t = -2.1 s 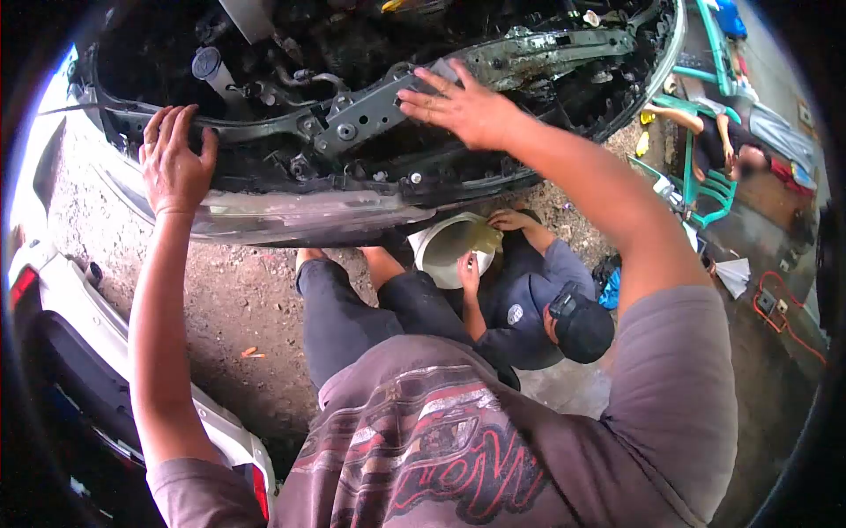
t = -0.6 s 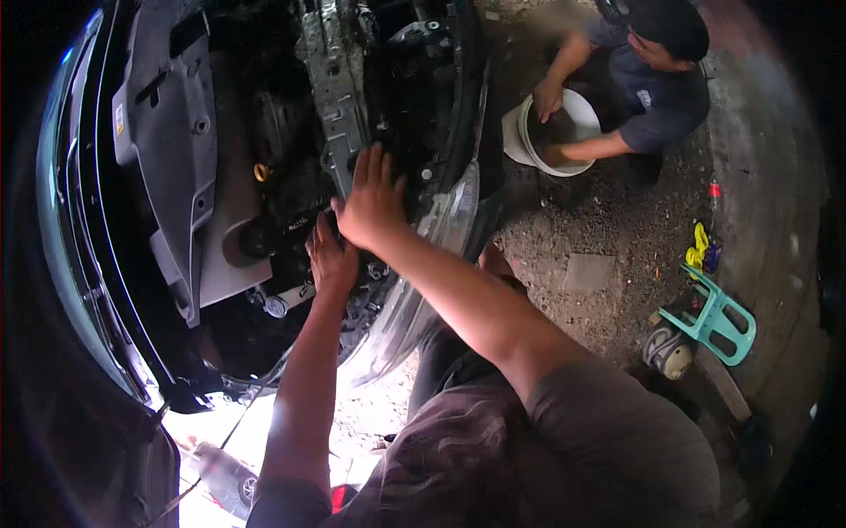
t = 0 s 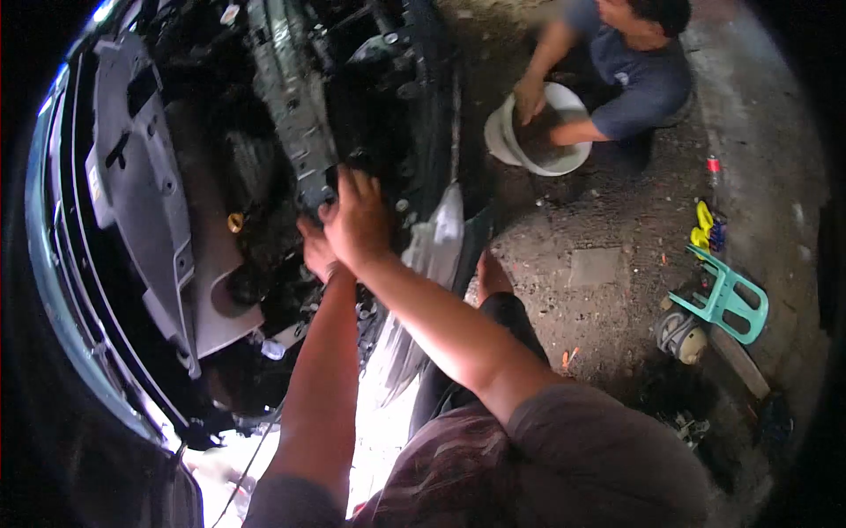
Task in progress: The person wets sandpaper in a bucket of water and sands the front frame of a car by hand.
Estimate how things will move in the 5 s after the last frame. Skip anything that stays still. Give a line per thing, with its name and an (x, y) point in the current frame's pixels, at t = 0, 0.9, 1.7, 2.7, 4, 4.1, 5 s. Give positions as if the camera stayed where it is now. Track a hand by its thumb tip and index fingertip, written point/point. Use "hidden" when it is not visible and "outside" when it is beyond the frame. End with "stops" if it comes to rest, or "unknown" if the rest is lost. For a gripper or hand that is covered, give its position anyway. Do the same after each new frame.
dark gray sandpaper piece: (333, 178) (340, 143) (346, 151) hidden hidden hidden hidden
right hand: (328, 206)/(342, 165) (338, 152)/(353, 139) (340, 158)/(356, 140) (330, 179)/(346, 147) (291, 121)/(331, 107) (303, 168)/(342, 145) (301, 186)/(344, 171)

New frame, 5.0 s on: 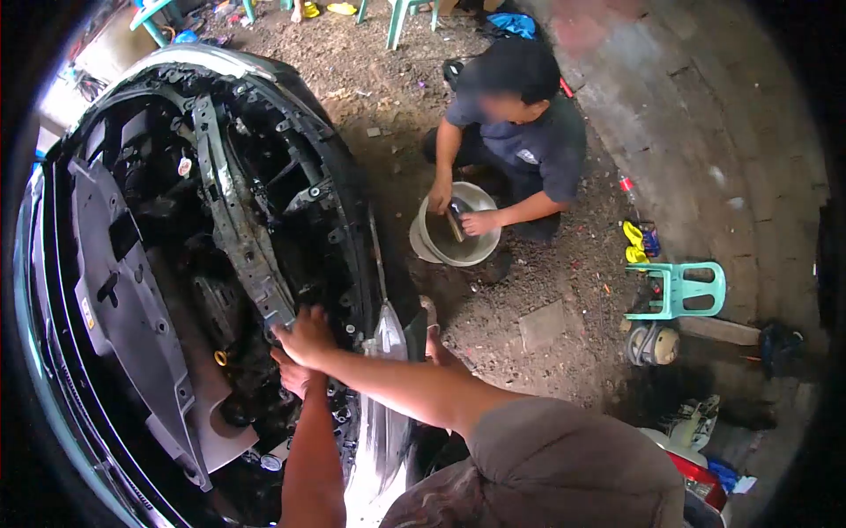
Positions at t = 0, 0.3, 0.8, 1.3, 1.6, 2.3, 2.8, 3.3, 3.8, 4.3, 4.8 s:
left hand: (304, 342)/(284, 352) (304, 345)/(281, 352) (303, 379)/(296, 373) (300, 377)/(289, 370) (285, 324)/(257, 319) (293, 318)/(259, 318) stops
right hand: (269, 324)/(299, 307) (281, 335)/(311, 330) (300, 328)/(308, 334) (293, 336)/(313, 327) (296, 329)/(313, 325) (273, 353)/(271, 321) (275, 350)/(277, 323) (280, 355)/(277, 331) (278, 333)/(300, 336) (276, 351)/(305, 332) (285, 344)/(315, 334)

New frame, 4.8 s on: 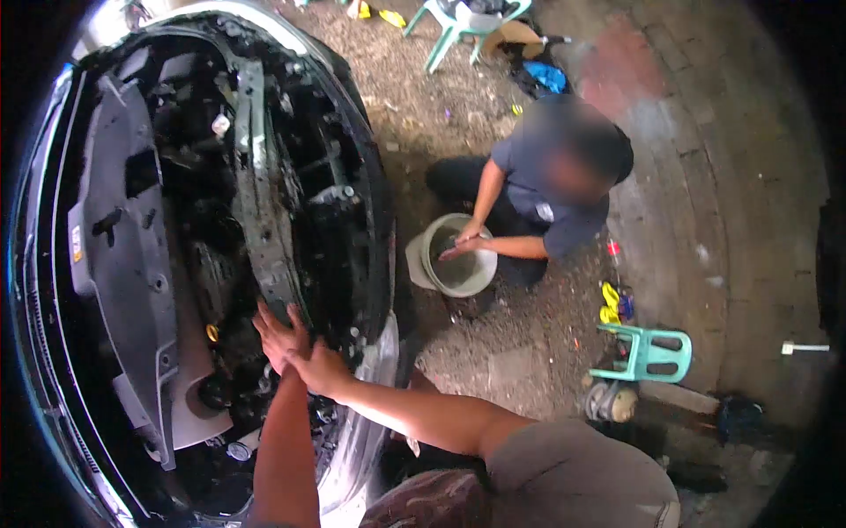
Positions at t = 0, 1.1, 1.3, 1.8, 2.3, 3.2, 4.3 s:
dark gray sandpaper piece: hidden (280, 275) (296, 311) (278, 278) (286, 248) (303, 254) (295, 236)
right hand: (285, 335)/(312, 331) (273, 288)/(297, 261) (283, 316)/(303, 284) (264, 294)/(290, 256) (275, 261)/(292, 235) (289, 259)/(298, 255) (288, 253)/(297, 245)

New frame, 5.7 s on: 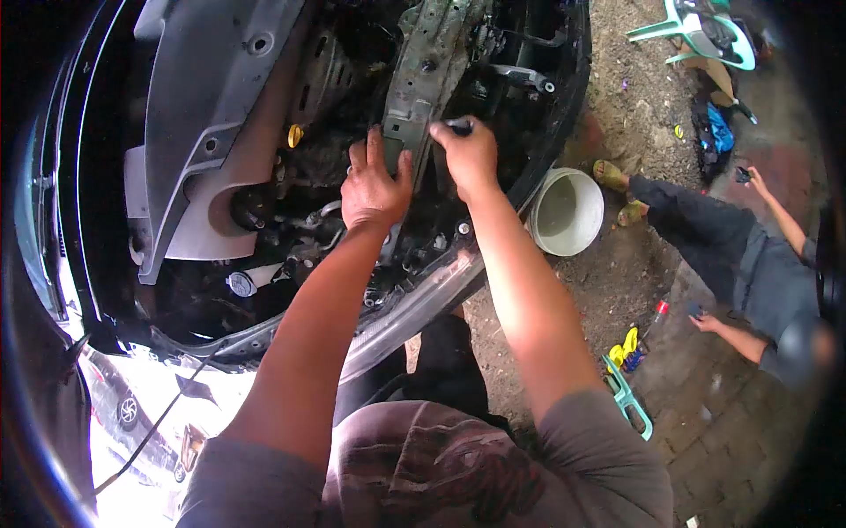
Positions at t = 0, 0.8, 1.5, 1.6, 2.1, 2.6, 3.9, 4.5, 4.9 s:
dark gray sandpaper piece: (459, 127) (446, 91) (447, 99) (447, 123) (458, 104) (446, 113) (433, 93) (433, 96) (412, 93)
right hand: (435, 121)/(447, 124) (427, 95)/(440, 82) (422, 104)/(439, 95) (428, 119)/(443, 118) (437, 107)/(452, 103) (432, 108)/(448, 107) (425, 95)/(425, 82) (425, 95)/(422, 85) (417, 96)/(414, 88)

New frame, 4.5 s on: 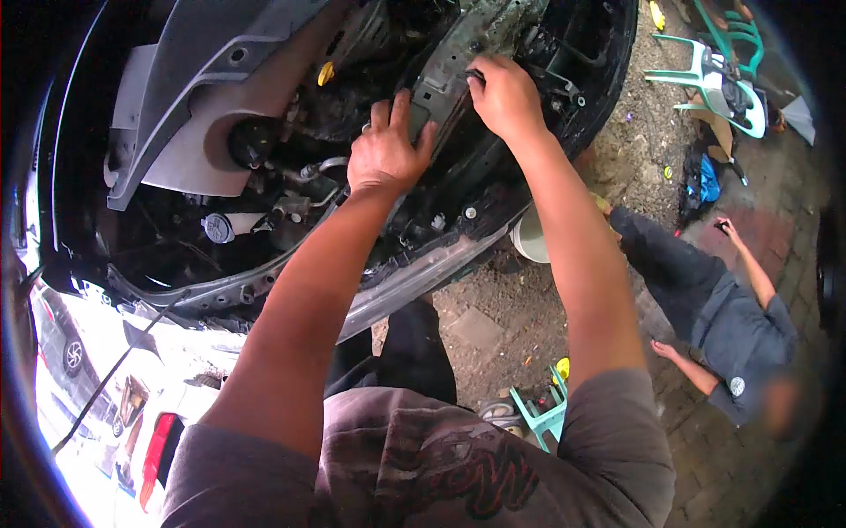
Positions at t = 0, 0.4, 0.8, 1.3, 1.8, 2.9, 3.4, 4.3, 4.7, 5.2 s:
dark gray sandpaper piece: (476, 77) (456, 67) (517, 76) (474, 80) (458, 85) (508, 90) (501, 77) (486, 53) (429, 79) (449, 52)
left hand: (431, 125)/(400, 91) (431, 126)/(401, 93) (430, 126)/(399, 92) (431, 126)/(401, 92) (429, 125)/(399, 93) (431, 126)/(400, 91) (429, 128)/(402, 91) (429, 137)/(403, 92) (424, 145)/(408, 100) (429, 133)/(401, 94)
right hand: (468, 73)/(468, 63) (460, 72)/(460, 63) (511, 78)/(506, 64) (475, 92)/(467, 76) (461, 89)/(451, 84) (450, 110)/(467, 61) (452, 91)/(469, 47) (448, 76)/(460, 47) (423, 105)/(446, 71) (418, 71)/(462, 27)

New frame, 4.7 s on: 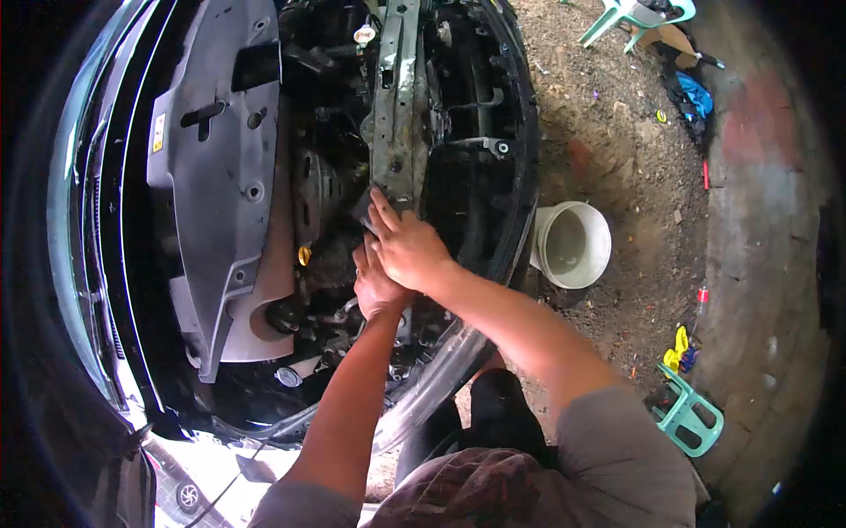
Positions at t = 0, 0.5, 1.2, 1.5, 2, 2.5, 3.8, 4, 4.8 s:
dark gray sandpaper piece: (371, 220) (371, 192) (369, 183) (369, 179) (367, 189) (365, 198) (363, 183) (368, 199) (385, 203)
right hand: (379, 242)/(380, 206) (359, 220)/(368, 166) (348, 220)/(375, 167) (348, 220)/(376, 166) unknown

